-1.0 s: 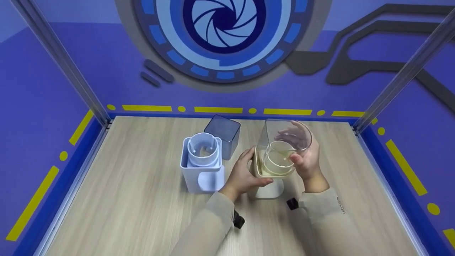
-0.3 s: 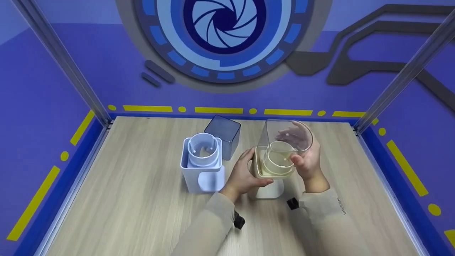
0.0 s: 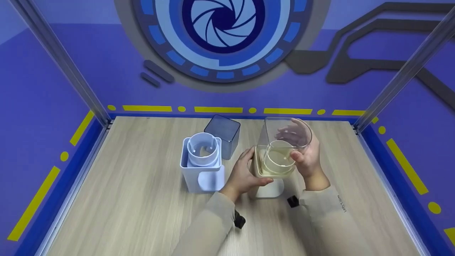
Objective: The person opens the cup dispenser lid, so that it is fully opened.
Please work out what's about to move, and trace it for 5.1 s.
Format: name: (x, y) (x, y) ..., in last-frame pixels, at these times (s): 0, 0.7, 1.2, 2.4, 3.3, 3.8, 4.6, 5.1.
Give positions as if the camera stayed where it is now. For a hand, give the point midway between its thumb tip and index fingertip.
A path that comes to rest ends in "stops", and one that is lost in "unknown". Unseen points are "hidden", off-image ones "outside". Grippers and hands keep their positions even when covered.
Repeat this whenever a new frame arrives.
clear plastic dispenser lid: (284, 144) (284, 142) (287, 140) (328, 130) (321, 128) (317, 132) (311, 136) (305, 139)
right hand: (292, 137) (294, 137) (298, 137) (343, 125) (329, 128) (322, 131) (317, 138) (310, 141)

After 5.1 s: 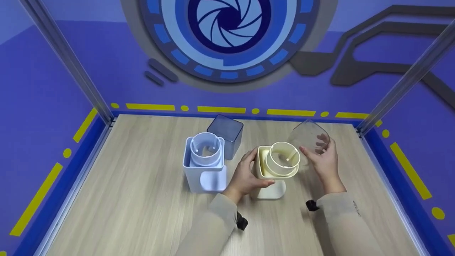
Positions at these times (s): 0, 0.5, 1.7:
clear plastic dispenser lid: (308, 141) (302, 141) (298, 142)

